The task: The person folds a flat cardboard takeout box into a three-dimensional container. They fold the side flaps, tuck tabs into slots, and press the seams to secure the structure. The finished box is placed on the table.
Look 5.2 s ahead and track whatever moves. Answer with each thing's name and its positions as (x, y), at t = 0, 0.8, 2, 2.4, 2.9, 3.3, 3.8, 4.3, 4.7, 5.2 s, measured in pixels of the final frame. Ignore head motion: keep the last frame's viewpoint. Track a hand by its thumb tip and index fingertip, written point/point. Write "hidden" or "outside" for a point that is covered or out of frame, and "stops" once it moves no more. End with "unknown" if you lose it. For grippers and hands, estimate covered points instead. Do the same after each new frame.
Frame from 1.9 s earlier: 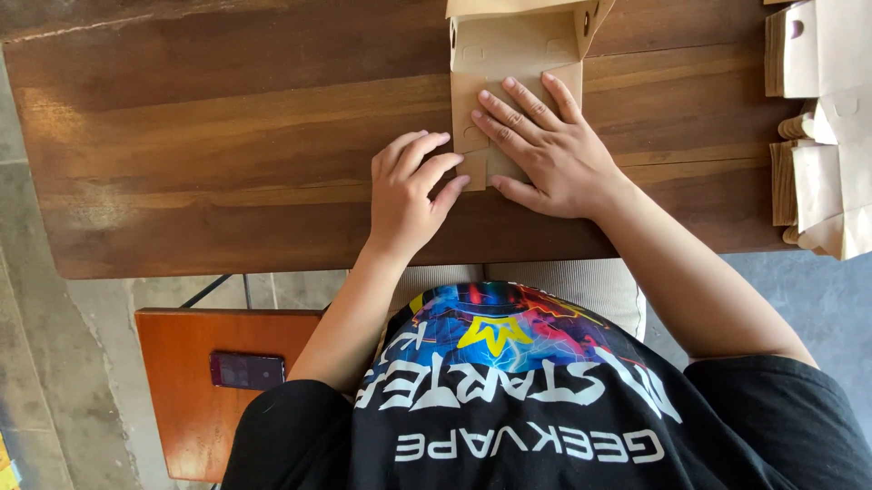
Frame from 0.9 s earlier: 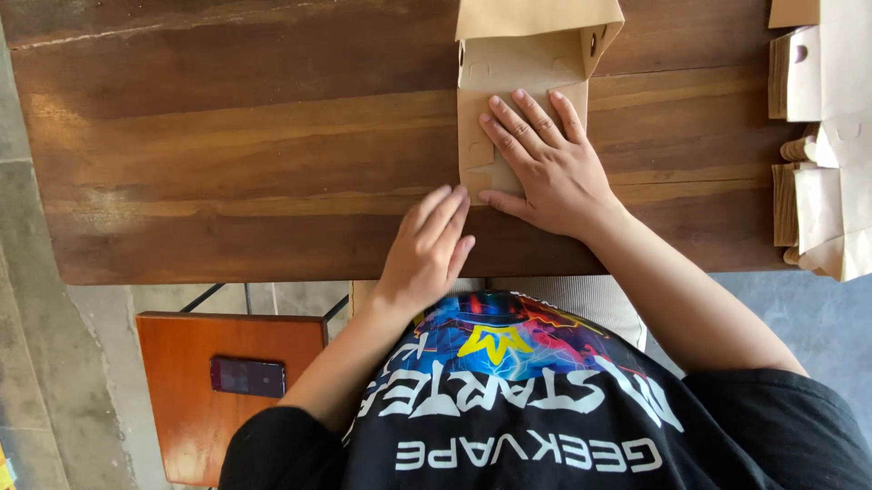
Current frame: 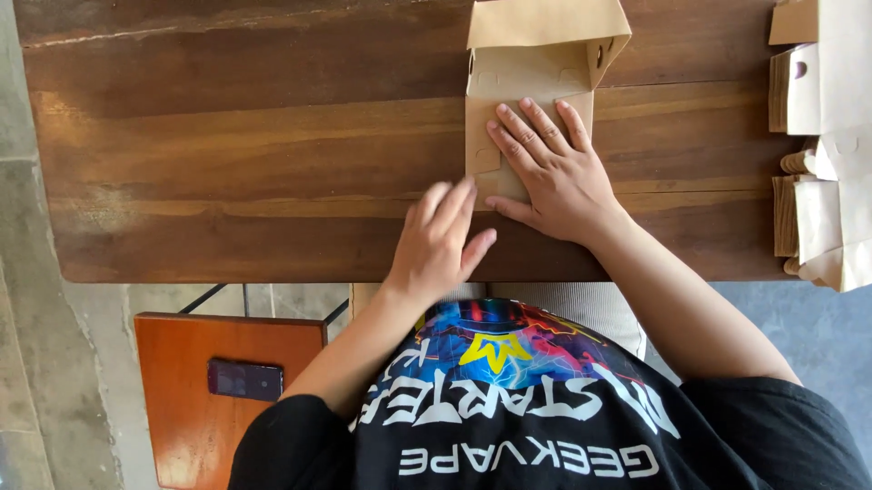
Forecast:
left hand: (495, 234)/(475, 190) (495, 193)/(468, 142) (498, 266)/(472, 209) (503, 169)/(474, 118) (497, 217)/(471, 164) (500, 236)/(473, 180) (503, 164)/(475, 113) (498, 217)/(471, 168) (499, 208)/(474, 159) (511, 160)/(475, 115)

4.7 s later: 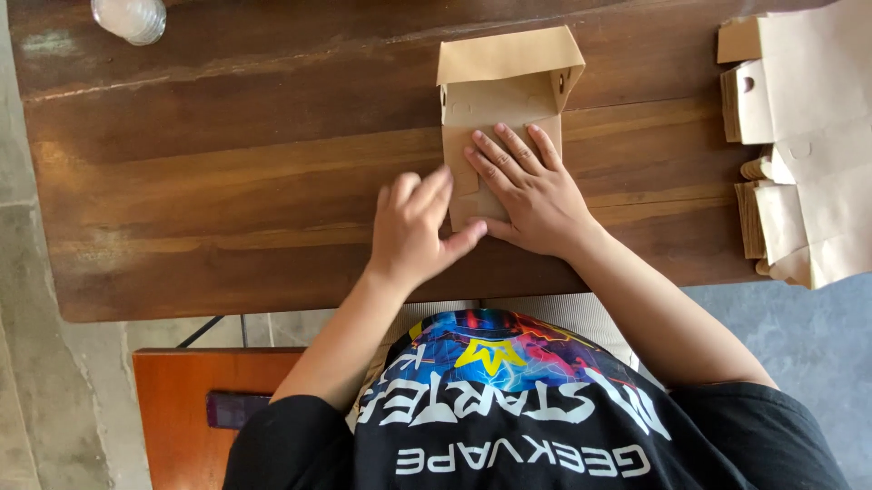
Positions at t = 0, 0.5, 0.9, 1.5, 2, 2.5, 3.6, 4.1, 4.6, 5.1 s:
left hand: (479, 227)/(453, 182) (486, 182)/(450, 142) (486, 273)/(456, 226) (485, 245)/(455, 203) (476, 182)/(448, 144) (480, 250)/(452, 211) (480, 217)/(453, 172) (475, 202)/(450, 159) (475, 257)/(452, 219) (482, 241)/(454, 199)

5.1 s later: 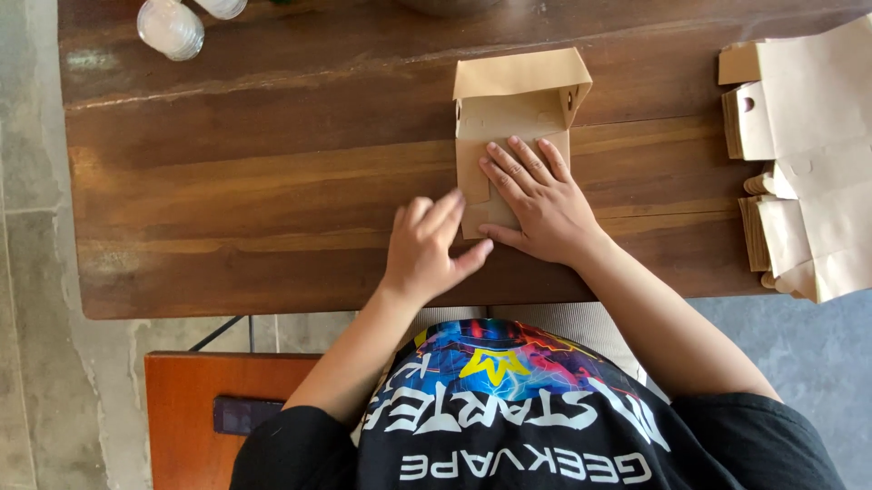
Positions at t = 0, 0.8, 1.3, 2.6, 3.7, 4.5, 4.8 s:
brown cardboard takeout box: (515, 139) (520, 149) (525, 139) (533, 126) stops
left hand: (491, 247)/(465, 207) (466, 248)/(483, 189) (476, 184)/(483, 166) (571, 174)/(568, 185) (571, 170)/(564, 180) (570, 167)/(563, 182) (494, 158)/(531, 144)
right hand: (480, 235)/(483, 160) (567, 209)/(570, 175) (571, 184)/(581, 186) (593, 173)/(602, 157) (602, 167)/(604, 151) (582, 176)/(594, 174) (574, 176)/(605, 194)

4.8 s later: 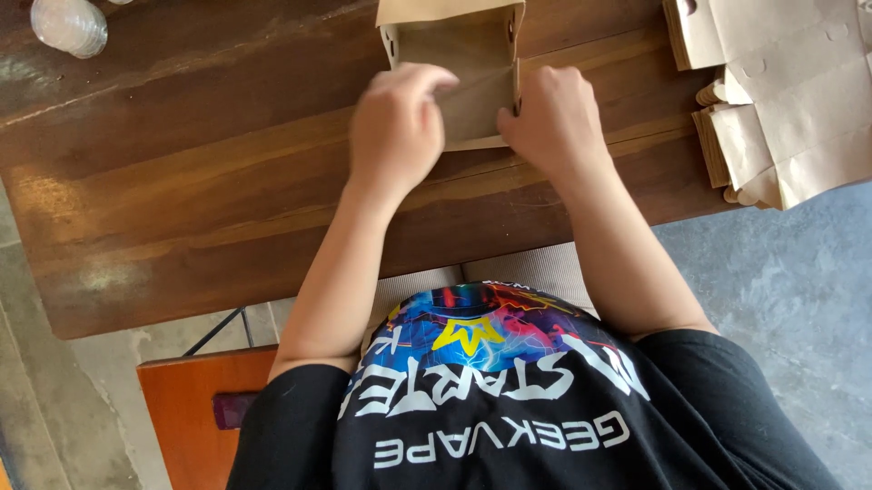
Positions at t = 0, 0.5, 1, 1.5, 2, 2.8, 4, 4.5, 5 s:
brown cardboard takeout box: (454, 68) (439, 76) (436, 72) (436, 73) (441, 70) stops
left hand: (415, 106)/(452, 84) (384, 141)/(365, 167) (382, 147)/(365, 161) (383, 142)/(391, 156) (393, 136)/(387, 158) (394, 132)/(381, 157) (392, 128)/(397, 141) (392, 127)/(391, 148) (391, 126)/(388, 145)
right hand: (513, 115)/(545, 129) (470, 100)/(505, 86) (413, 142)/(406, 142) (402, 148)/(405, 151) (404, 139)/(403, 143) (409, 141)/(398, 124) (406, 144)/(395, 133) (403, 143)/(396, 119) (402, 141)/(394, 131)

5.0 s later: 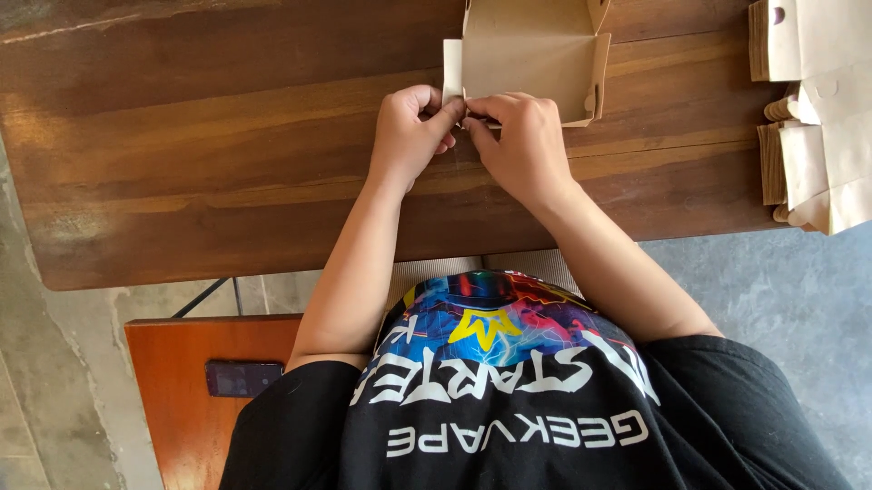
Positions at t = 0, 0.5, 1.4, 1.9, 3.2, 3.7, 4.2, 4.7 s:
right hand: (471, 120)/(464, 108) (470, 116)/(467, 117) (471, 113)/(464, 104) (472, 116)/(465, 99) (477, 103)/(470, 98) (470, 110)/(466, 102) (471, 105)/(460, 97) (465, 109)/(464, 97)

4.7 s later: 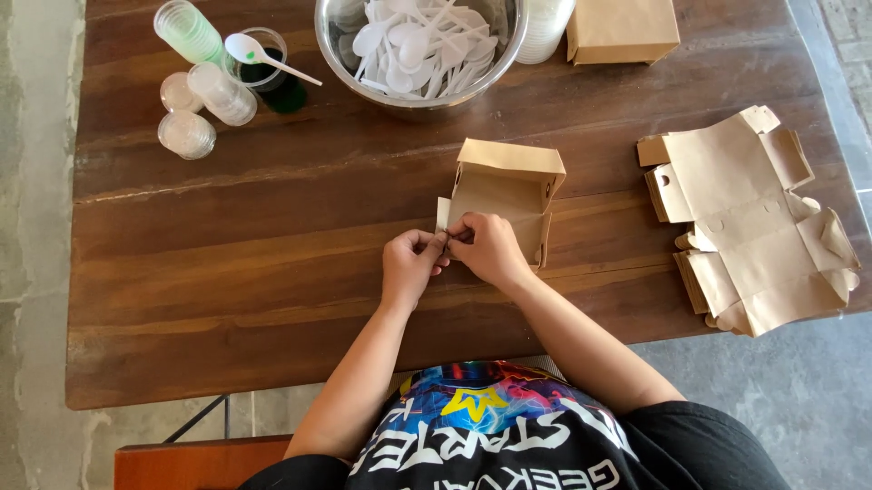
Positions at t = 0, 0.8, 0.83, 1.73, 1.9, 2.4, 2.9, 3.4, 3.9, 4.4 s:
brown cardboard takeout box: (503, 201) (501, 203) (500, 203) (477, 201) (476, 220) (487, 230) (482, 237) (484, 259) (484, 251) (495, 246)
left hand: (445, 238)/(447, 246) (443, 243)/(448, 254) (443, 242)/(449, 255) (395, 257)/(405, 253) (387, 247)/(389, 234) (469, 237)/(459, 202) (475, 306)/(447, 300) (446, 252)/(450, 247) (436, 229)/(443, 247) (472, 241)/(473, 233)
right hand: (451, 244)/(450, 235) (452, 239)/(449, 234) (452, 240)/(449, 235) (497, 265)/(496, 270) (510, 270)/(512, 281) (529, 246)/(544, 251) (514, 244)/(515, 202) (518, 259)/(506, 235) (529, 217)/(525, 238) (527, 247)/(532, 208)

